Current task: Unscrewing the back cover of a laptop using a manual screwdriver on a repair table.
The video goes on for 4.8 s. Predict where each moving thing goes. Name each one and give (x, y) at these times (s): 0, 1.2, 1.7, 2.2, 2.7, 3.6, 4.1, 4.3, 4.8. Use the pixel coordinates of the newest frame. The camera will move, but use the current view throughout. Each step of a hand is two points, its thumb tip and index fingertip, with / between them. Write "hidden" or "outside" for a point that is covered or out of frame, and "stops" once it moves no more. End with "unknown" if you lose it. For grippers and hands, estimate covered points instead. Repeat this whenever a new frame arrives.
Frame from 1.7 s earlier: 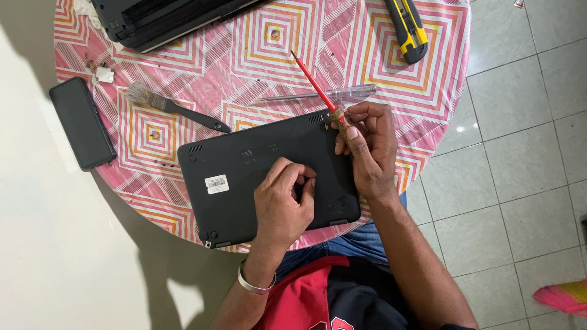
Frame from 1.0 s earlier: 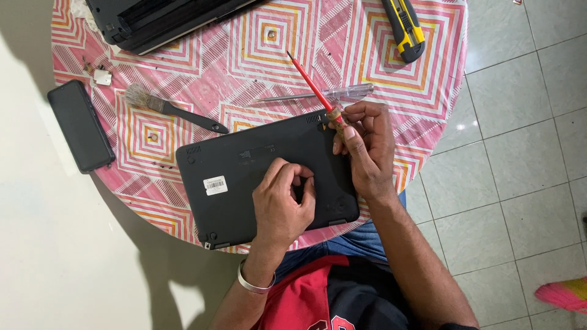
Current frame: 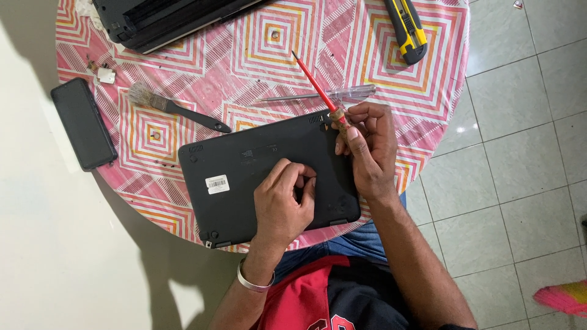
red screwdriver with amber handle: (335, 111) (333, 113) (333, 112) (334, 113) (334, 113) (334, 112) (358, 122) (400, 135) (362, 195)
right hand: (355, 128)/(353, 112) (354, 128)/(351, 112) (354, 129)/(351, 113) (356, 129)/(351, 114) (355, 128)/(352, 114) (355, 128)/(352, 115) (355, 145)/(373, 128) (402, 170)/(440, 148) (388, 212)/(414, 176)

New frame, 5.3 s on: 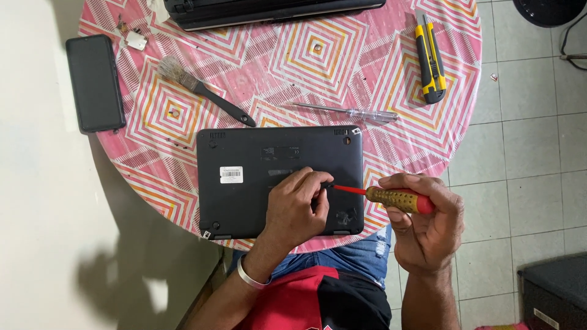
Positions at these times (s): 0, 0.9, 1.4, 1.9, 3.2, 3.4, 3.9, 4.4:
red screwdriver with amber handle: (378, 194) (351, 186) (358, 204) (355, 205) (355, 205) (356, 218) (361, 218) (364, 217)
left hand: (321, 190)/(330, 180) (338, 185)/(331, 183) (344, 199)/(341, 181) (341, 206)/(346, 184) (344, 211)/(354, 189) (347, 201)/(349, 193) (349, 205)/(346, 166) (350, 202)/(349, 159)
right hand: (395, 213)/(410, 184) (349, 210)/(343, 166) (317, 213)/(355, 193) (315, 205)/(342, 193) (321, 219)/(376, 211) (361, 218)/(338, 196) (366, 236)/(336, 192) (371, 244)/(349, 197)

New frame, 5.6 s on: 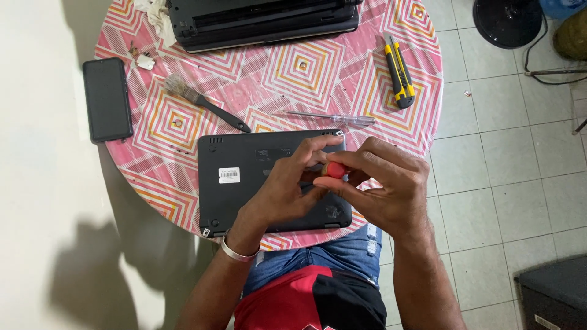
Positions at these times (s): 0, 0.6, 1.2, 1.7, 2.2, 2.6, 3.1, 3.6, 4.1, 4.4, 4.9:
red screwdriver with amber handle: (333, 170) (332, 176) (397, 131) (388, 138) (385, 137) (378, 138) (372, 139) (323, 154) (223, 183) (217, 180) (202, 177)
right hand: (316, 180)/(331, 157) (344, 180)/(330, 160) (433, 150)/(440, 151) (389, 169)/(402, 146) (373, 160)/(395, 144) (372, 157)/(390, 143) (367, 159)/(385, 142) (327, 169)/(334, 149) (235, 186)/(225, 166) (226, 183)/(213, 162) (186, 191)/(208, 169)

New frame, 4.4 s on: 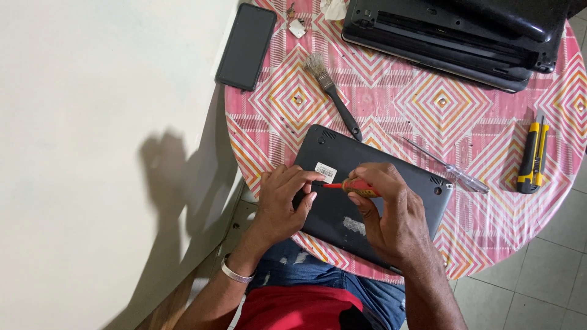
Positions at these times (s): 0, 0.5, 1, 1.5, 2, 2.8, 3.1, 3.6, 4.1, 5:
red screwdriver with amber handle: (350, 186) (346, 179) (341, 169) (334, 191) (363, 192) (457, 219) (457, 218) (459, 225) (435, 250) (428, 286)
left hand: (312, 193)/(323, 177) (320, 182)/(332, 177) (319, 183)/(325, 179) (323, 189)/(324, 184) (318, 182)/(330, 180) (276, 124)/(283, 119) (281, 126)/(285, 123) (294, 147)/(293, 150) (349, 232)/(339, 226) (364, 238)/(367, 238)
right hand: (354, 192)/(360, 169) (327, 185)/(353, 173) (332, 176)/(339, 156) (339, 200)/(318, 173) (354, 166)/(386, 204) (457, 250)/(475, 222) (459, 249)/(473, 222) (461, 252)/(476, 238) (445, 270)/(458, 261) (450, 303)/(464, 299)

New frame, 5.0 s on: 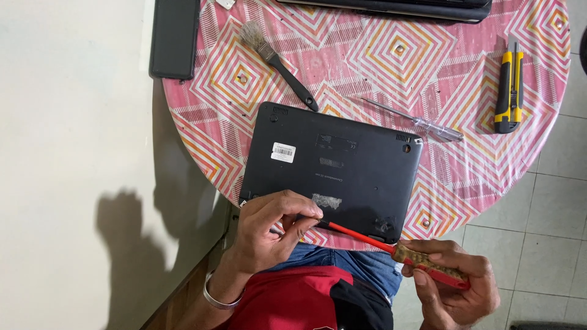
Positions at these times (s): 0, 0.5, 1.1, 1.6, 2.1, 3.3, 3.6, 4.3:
red screwdriver with amber handle: (397, 251) (403, 258) (365, 268) (351, 258) (344, 254) (329, 243) (315, 238) (325, 254)
left hand: (317, 215)/(317, 216) (324, 224)/(329, 231) (319, 224)/(322, 231) (318, 222)/(320, 222) (316, 223)/(318, 220) (322, 232)/(320, 223) (312, 224)/(319, 220) (319, 233)/(328, 227)
right hand: (419, 265)/(435, 259) (420, 269)/(456, 257) (380, 292)/(384, 292) (358, 275)/(360, 278) (343, 276)/(349, 258) (296, 258)/(323, 231) (332, 257)/(309, 221) (324, 269)/(301, 261)

